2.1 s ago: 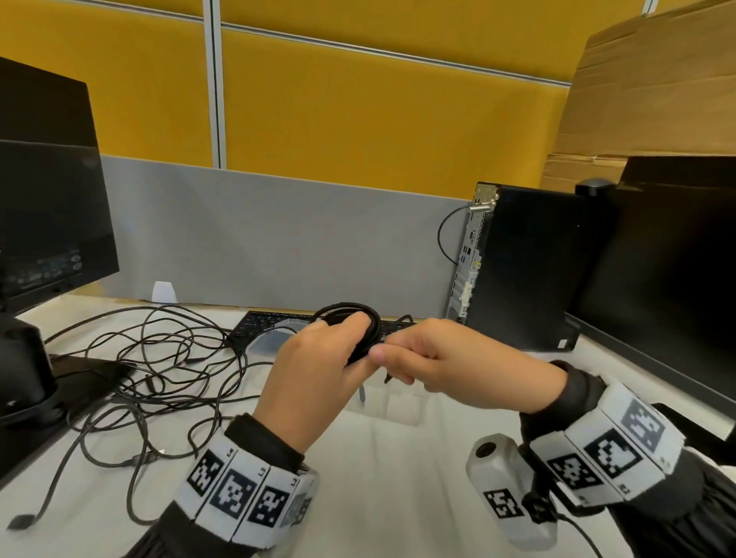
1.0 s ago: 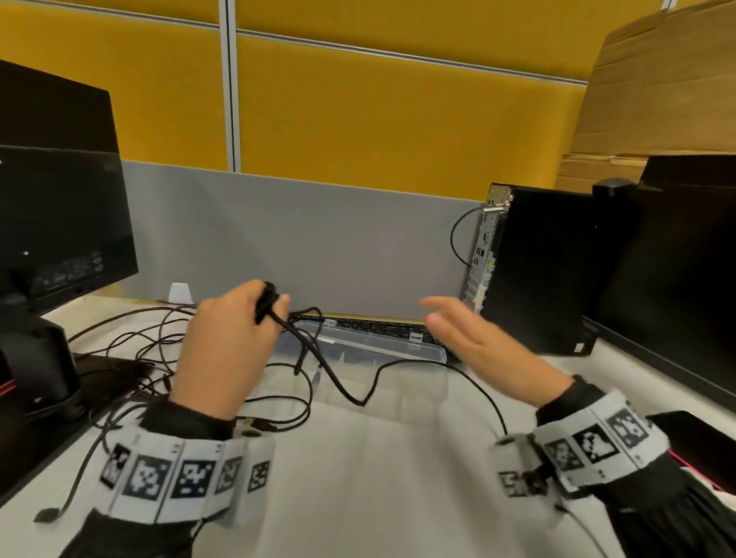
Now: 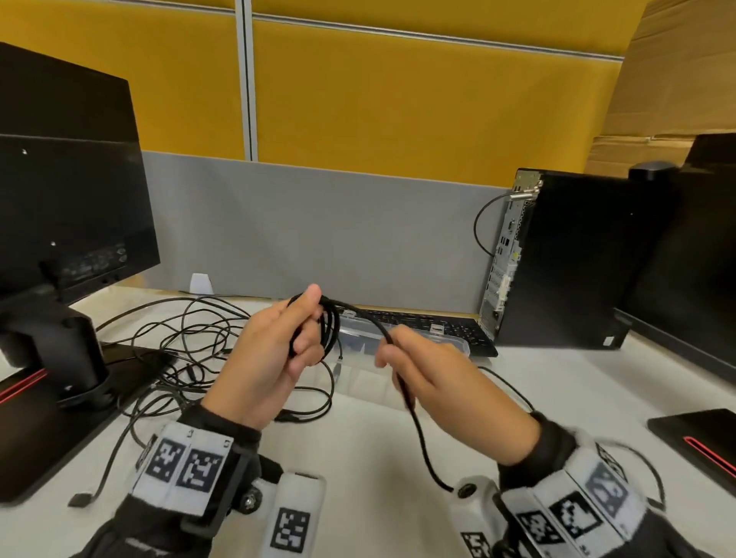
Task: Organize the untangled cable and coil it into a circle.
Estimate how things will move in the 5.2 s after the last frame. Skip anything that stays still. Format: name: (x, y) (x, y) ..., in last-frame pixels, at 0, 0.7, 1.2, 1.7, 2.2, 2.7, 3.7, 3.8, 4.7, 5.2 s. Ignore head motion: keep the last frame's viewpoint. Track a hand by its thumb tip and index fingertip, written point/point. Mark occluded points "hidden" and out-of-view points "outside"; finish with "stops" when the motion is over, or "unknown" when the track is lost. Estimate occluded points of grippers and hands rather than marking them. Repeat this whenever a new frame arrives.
black coiled cable: (322, 324) (339, 327) (326, 326) (336, 331) (370, 379) (320, 308) (235, 299) (241, 300) (306, 336) (335, 325)
left hand: (317, 286)/(319, 315) (347, 305)/(369, 302) (318, 281)/(311, 319) (343, 311)/(378, 307) (398, 348)/(410, 377) (296, 279)/(361, 277) (272, 295)/(264, 299) (270, 293)/(260, 308) (329, 323)/(329, 342) (332, 310)/(368, 303)
right hand: (379, 344)/(374, 359) (339, 424)/(356, 448) (388, 361)/(376, 387) (363, 401)/(389, 437) (392, 311)/(400, 317) (368, 405)/(383, 408) (496, 348)/(493, 368) (525, 334)/(523, 353) (369, 361)/(362, 321) (355, 378)/(356, 392)

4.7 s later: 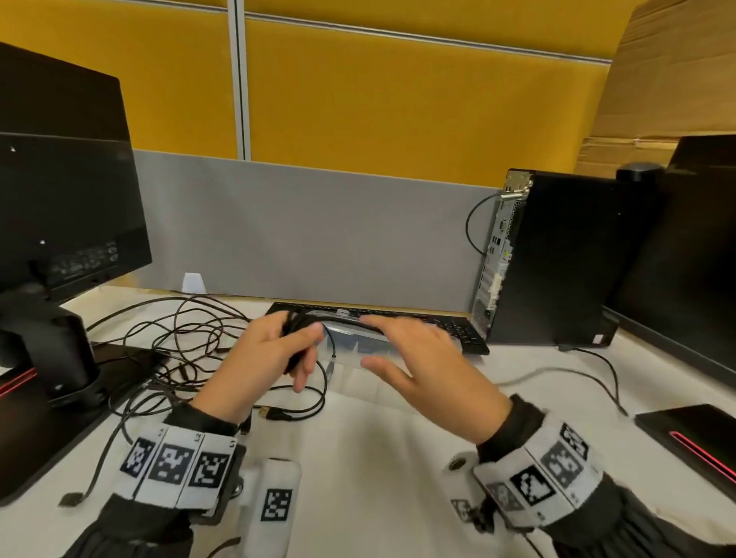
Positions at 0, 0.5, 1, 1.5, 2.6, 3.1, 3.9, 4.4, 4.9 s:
black coiled cable: (298, 334) (326, 322) (350, 350) (311, 316) (285, 315) (303, 330) (303, 348) (298, 316) (332, 329)
left hand: (321, 320)/(321, 339) (323, 308)/(358, 300) (383, 366)/(380, 354) (303, 292)/(331, 285) (272, 283)/(278, 307) (342, 330)/(316, 351) (301, 320)/(331, 339) (299, 302)/(313, 313) (323, 302)/(342, 326)
right hand: (360, 358)/(354, 319) (346, 375)/(348, 389) (372, 311)/(385, 310) (374, 340)/(364, 357) (404, 337)/(418, 358) (472, 222)/(473, 245) (639, 136)/(613, 172) (434, 321)/(423, 306) (343, 321)/(344, 316)

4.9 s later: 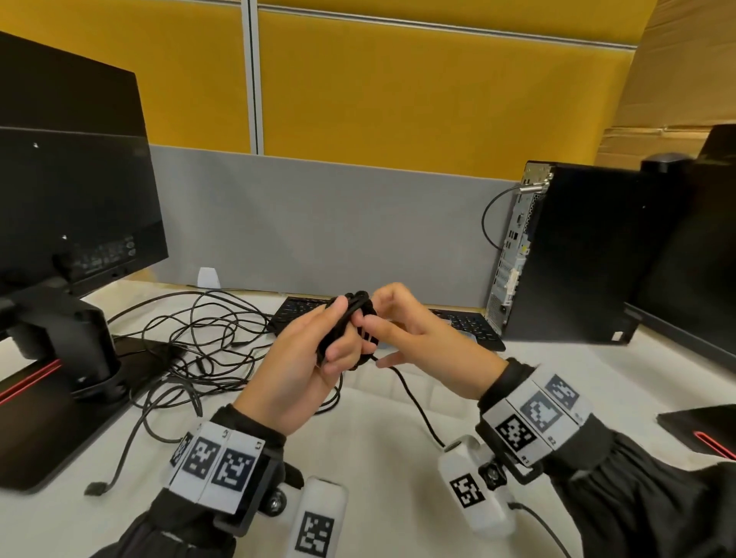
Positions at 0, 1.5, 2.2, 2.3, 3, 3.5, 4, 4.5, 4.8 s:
black coiled cable: (351, 324) (365, 338) (339, 321) (350, 327) (319, 309) (342, 316) (347, 321) (331, 312) (354, 350)
left hand: (343, 297)/(362, 322) (383, 341)/(394, 342) (324, 285)/(373, 305) (347, 290)/(378, 318) (300, 287)/(311, 298) (362, 308)/(378, 310) (348, 332)/(347, 321) (350, 307)/(363, 301) (371, 318)/(369, 351)
right hand: (361, 317)/(362, 312) (391, 295)/(390, 302) (353, 382)/(355, 380) (367, 346)/(360, 346) (399, 345)/(404, 367) (353, 358)/(353, 358) (412, 308)/(412, 329) (329, 421)/(341, 410) (343, 379)/(351, 371)

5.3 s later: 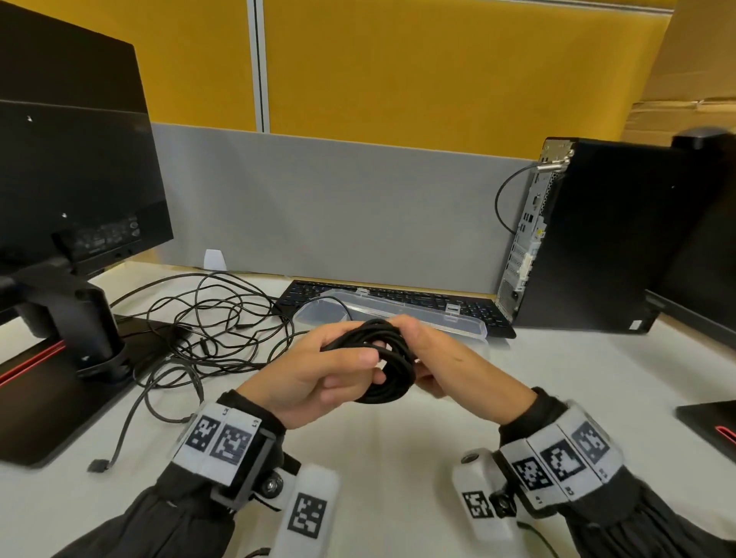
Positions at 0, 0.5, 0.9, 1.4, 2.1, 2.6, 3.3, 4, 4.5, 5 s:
black coiled cable: (376, 360) (392, 332) (358, 328) (365, 345) (358, 356) (348, 351) (365, 340) (322, 321) (337, 331) (334, 335)
left hand: (384, 355)/(396, 347) (391, 328)/(392, 301) (337, 290)/(366, 294) (336, 290)/(373, 306) (338, 302)/(366, 321) (323, 297)/(351, 312) (332, 300)/(363, 313) (289, 275)/(308, 294) (314, 283)/(340, 293) (309, 283)/(335, 297)
right hand: (398, 316)/(374, 352) (397, 317)/(392, 332) (397, 323)/(389, 330) (403, 297)/(387, 302) (378, 329)/(360, 325) (348, 340)/(360, 307) (360, 323)/(344, 303) (374, 338)/(343, 325) (353, 324)/(360, 343) (343, 337)/(355, 354)

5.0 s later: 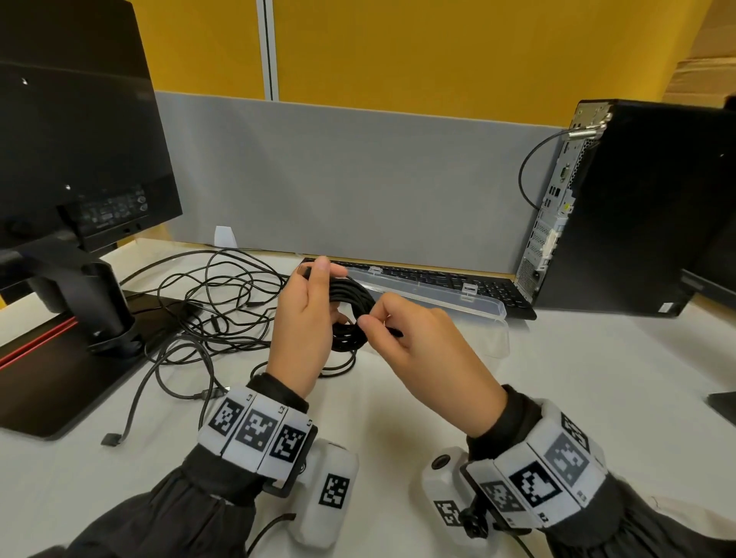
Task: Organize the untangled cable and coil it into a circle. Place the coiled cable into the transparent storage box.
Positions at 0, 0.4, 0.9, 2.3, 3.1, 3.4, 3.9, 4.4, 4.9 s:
black coiled cable: (346, 313) (346, 318) (366, 311) (382, 309) (391, 306) (397, 303) (400, 299) (391, 321) (390, 341)
left hand: (320, 258)/(347, 273) (311, 248)/(345, 275) (325, 246)/(359, 275) (410, 334)/(379, 281) (394, 327)/(398, 262) (399, 327)/(399, 261) (400, 324)/(390, 263) (381, 293)/(404, 292) (416, 364)/(433, 328)
right hand: (356, 315)/(368, 333) (375, 302)/(359, 321) (393, 281)/(373, 284) (401, 287)/(395, 284) (403, 278)/(405, 288) (418, 272)/(403, 284) (416, 264)/(402, 273) (396, 293)/(392, 288) (383, 308)/(376, 307)

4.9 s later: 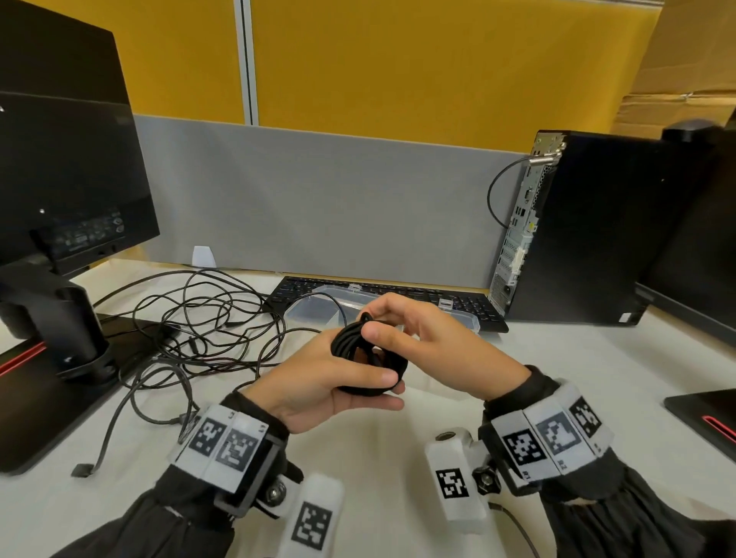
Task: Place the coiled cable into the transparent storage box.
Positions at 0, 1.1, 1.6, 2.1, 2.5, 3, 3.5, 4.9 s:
black coiled cable: (368, 358) (395, 371) (386, 358) (441, 341) (369, 317) (389, 292) (367, 333) (348, 357)
transparent storage box: (374, 315) (374, 315) (374, 315) (424, 334) (410, 338) (417, 333) (392, 337) (433, 337)
tangled thin black cables: (201, 326) (201, 326) (200, 309) (236, 332) (193, 311) stops
left hand: (393, 379)/(409, 345) (430, 393)/(425, 368) (318, 303)/(306, 276) (297, 281)/(270, 312) (352, 339)/(348, 322) (352, 335)/(344, 332) (351, 343)/(344, 340) (318, 378)/(319, 328)
right hand: (361, 326)/(354, 325) (384, 353)/(373, 345) (382, 340)/(377, 335) (430, 323)/(428, 320) (361, 299)/(366, 292) (378, 278)/(385, 274) (355, 325)/(355, 320) (333, 338)/(344, 354)

